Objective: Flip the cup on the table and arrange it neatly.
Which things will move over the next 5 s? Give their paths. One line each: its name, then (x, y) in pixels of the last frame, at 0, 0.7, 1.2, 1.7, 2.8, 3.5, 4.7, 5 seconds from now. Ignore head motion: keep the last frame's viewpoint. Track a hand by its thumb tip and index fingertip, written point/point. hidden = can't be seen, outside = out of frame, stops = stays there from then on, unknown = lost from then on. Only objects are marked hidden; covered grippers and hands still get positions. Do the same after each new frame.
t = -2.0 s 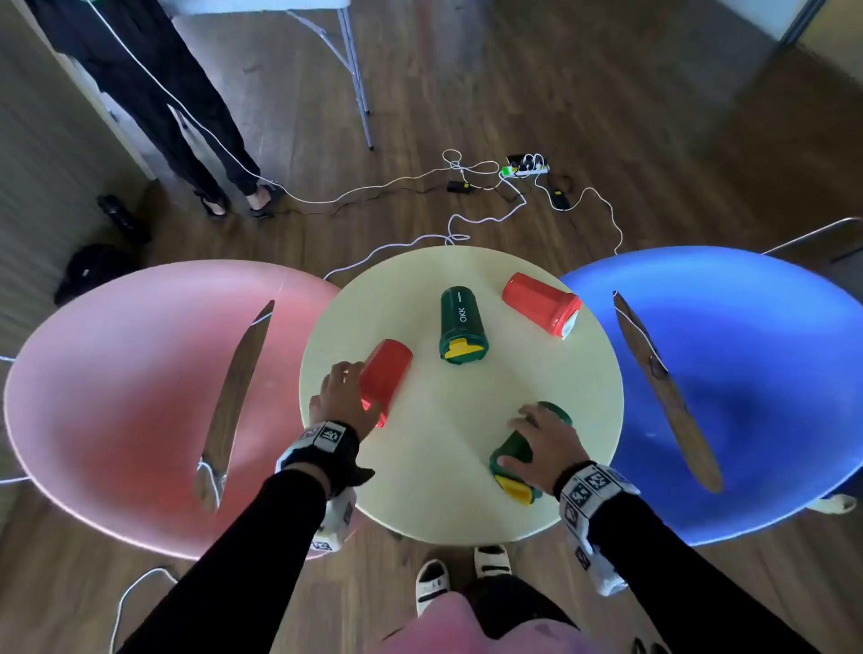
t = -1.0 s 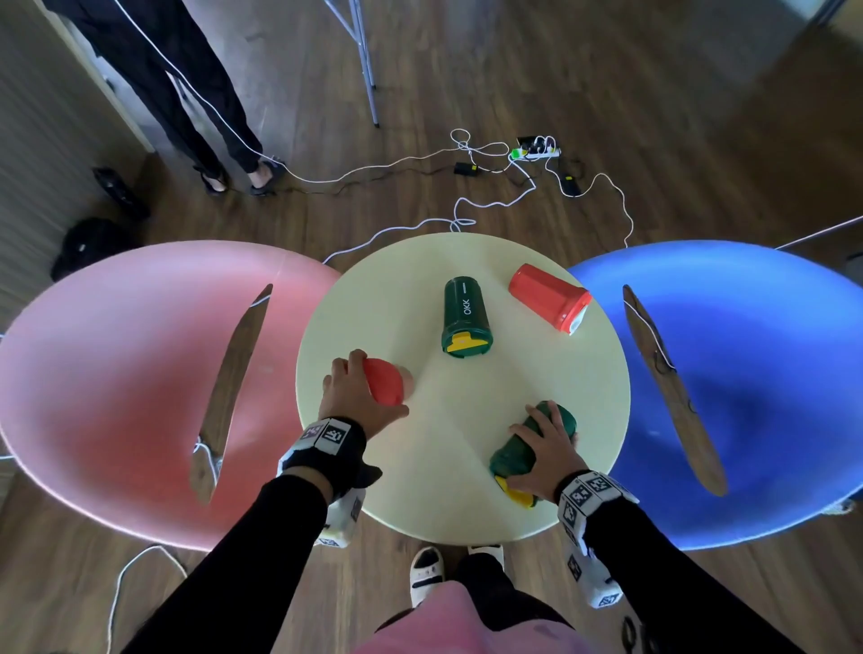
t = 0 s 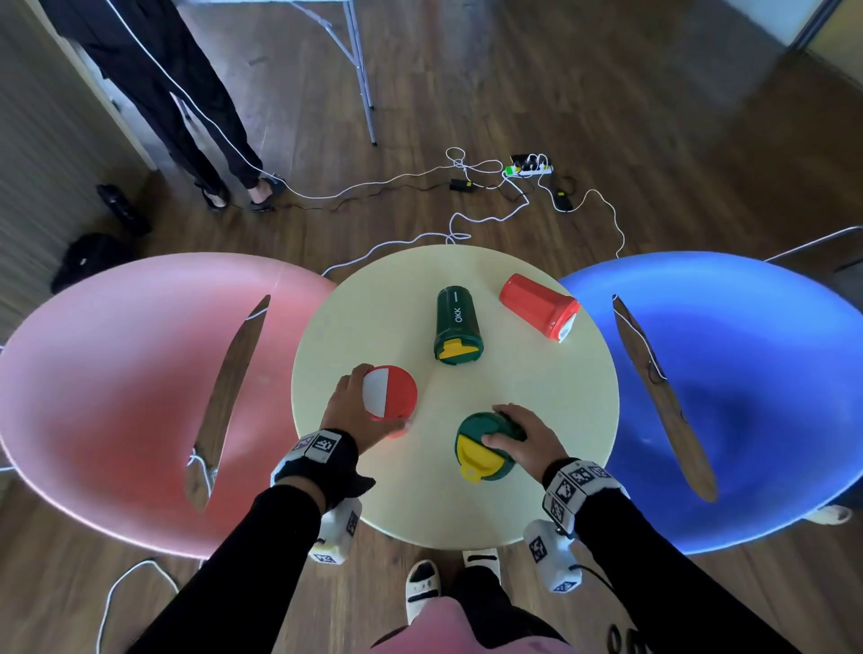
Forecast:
red cup with white flap: (390, 398) (387, 397) (401, 396) (436, 393) stops
green cup with yellow flap: (488, 446) (515, 435) (510, 432) (505, 432) (480, 442) stops
red cup with white flap: (539, 307) (539, 307) (539, 307) (539, 307) (539, 307) (539, 301) (538, 349) (529, 380)
left hand: (409, 423)/(372, 368) (412, 422)/(361, 371) (415, 422)/(385, 364) (451, 420)/(421, 362) (454, 408)/(424, 355) stops
right hand: (482, 442)/(489, 413) (514, 423)/(522, 412) (494, 463)/(514, 400) (495, 466)/(513, 395) (467, 482)/(487, 405) (547, 329)/(572, 299) (530, 342)/(554, 331) (516, 351)/(535, 362)

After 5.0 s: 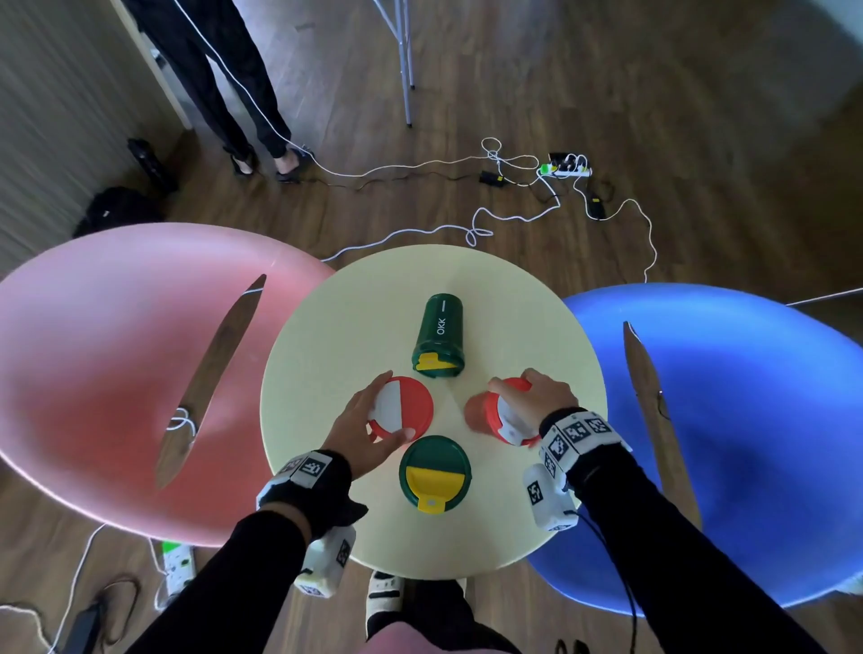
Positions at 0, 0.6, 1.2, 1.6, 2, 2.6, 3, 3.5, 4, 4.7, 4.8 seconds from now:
red cup with white flap: (503, 411) (495, 421) (496, 424) (497, 425) (494, 425) (497, 425) (490, 426) stops
right hand: (492, 380)/(514, 392) (501, 387)/(515, 387) (493, 417)/(527, 414) (499, 423)/(501, 388) (493, 429)/(505, 373) (493, 430)/(509, 389) (488, 431)/(507, 391) (480, 424)/(500, 392) (438, 356)/(432, 311) (431, 365)/(420, 335) (430, 358)/(423, 331)

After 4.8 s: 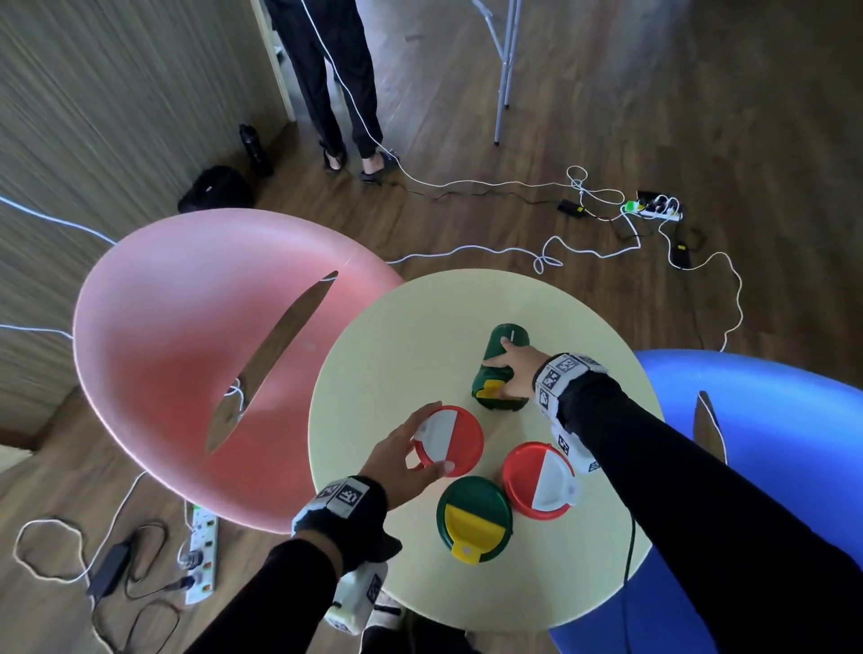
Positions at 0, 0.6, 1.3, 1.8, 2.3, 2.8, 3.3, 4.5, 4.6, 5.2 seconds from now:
red cup with white flap: (449, 441) (449, 441) (449, 441) (449, 442) (450, 445) (453, 443) (452, 440) (445, 426) (444, 420) (441, 392)
green cup with yellow flap: (503, 367) (515, 396) (514, 406) (511, 411) (512, 414) (512, 414) (512, 414) (507, 404) (506, 394) (493, 362)
left hand: (454, 461)/(437, 402) (454, 462)/(438, 402) (454, 462)/(438, 404) (456, 462)/(440, 404) (459, 469)/(443, 404) (464, 472)/(444, 405) (465, 470)/(442, 402) (458, 457)/(438, 393) (454, 449)/(435, 388) (448, 417)/(430, 362)
right hand: (488, 392)/(484, 361) (523, 378)/(515, 369) (525, 392)/(510, 377) (522, 394)/(504, 378) (543, 444)/(544, 393) (530, 522)/(555, 443) (539, 519)/(571, 434) (505, 440)/(518, 372) (504, 427)/(520, 361) (489, 392)/(503, 335)

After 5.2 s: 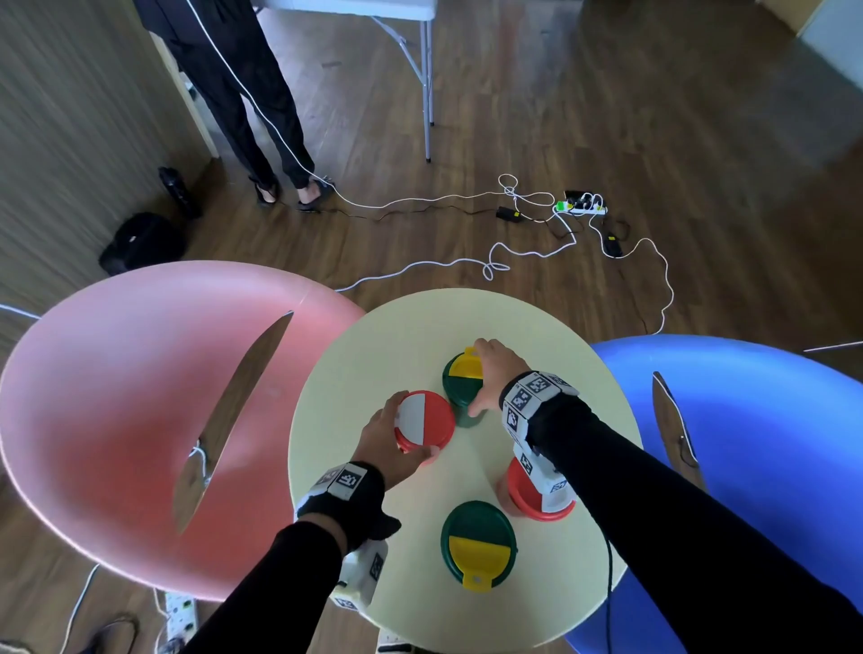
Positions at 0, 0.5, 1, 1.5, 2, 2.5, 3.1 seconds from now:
green cup with yellow flap: (479, 545) (479, 545) (479, 545) (479, 545) (484, 544) (464, 491) (463, 482)
red cup with white flap: (535, 492) (535, 492) (535, 492) (537, 489) (534, 481) (520, 447) (513, 435)
left hand: (435, 447)/(407, 393) (437, 451)/(406, 396) (439, 448)/(404, 391) (455, 510)/(411, 469) (500, 594)/(471, 507) (486, 528)/(445, 465) (481, 519)/(450, 457)
right hand: (471, 414)/(474, 355) (477, 427)/(493, 354) (504, 450)/(513, 395) (535, 521)/(524, 441) (535, 519)/(538, 432) (518, 483)/(529, 416) (513, 471)/(517, 403)

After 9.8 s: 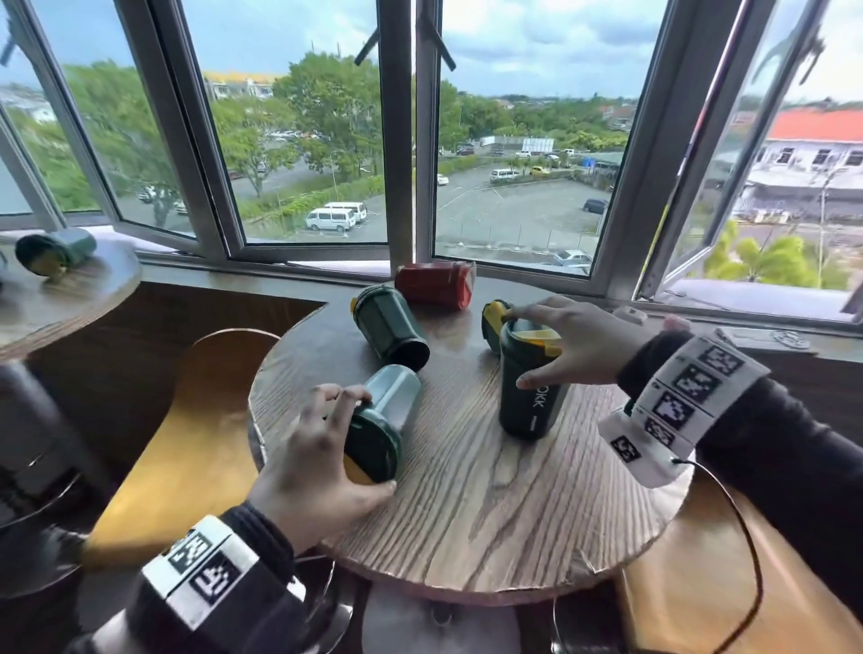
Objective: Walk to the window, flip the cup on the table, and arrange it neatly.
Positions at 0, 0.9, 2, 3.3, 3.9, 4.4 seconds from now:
green cup with yellow flap: (379, 421) (435, 378) (433, 379) (412, 363) (412, 364) (399, 364)
green cup with yellow flap: (534, 376) (535, 375) (513, 385) (475, 395) stops
green cup with yellow flap: (498, 325) (498, 325) (498, 325) (498, 325) (498, 325) (527, 323)
left hand: (399, 494)/(375, 403) (465, 376)/(426, 311) (460, 385)/(412, 313) (427, 366)/(395, 296) stops
right hand: (514, 383)/(504, 309) (518, 379)/(515, 301) (499, 388)/(512, 314) (452, 401)/(471, 336) (453, 405)/(469, 329) (508, 319)/(516, 274)

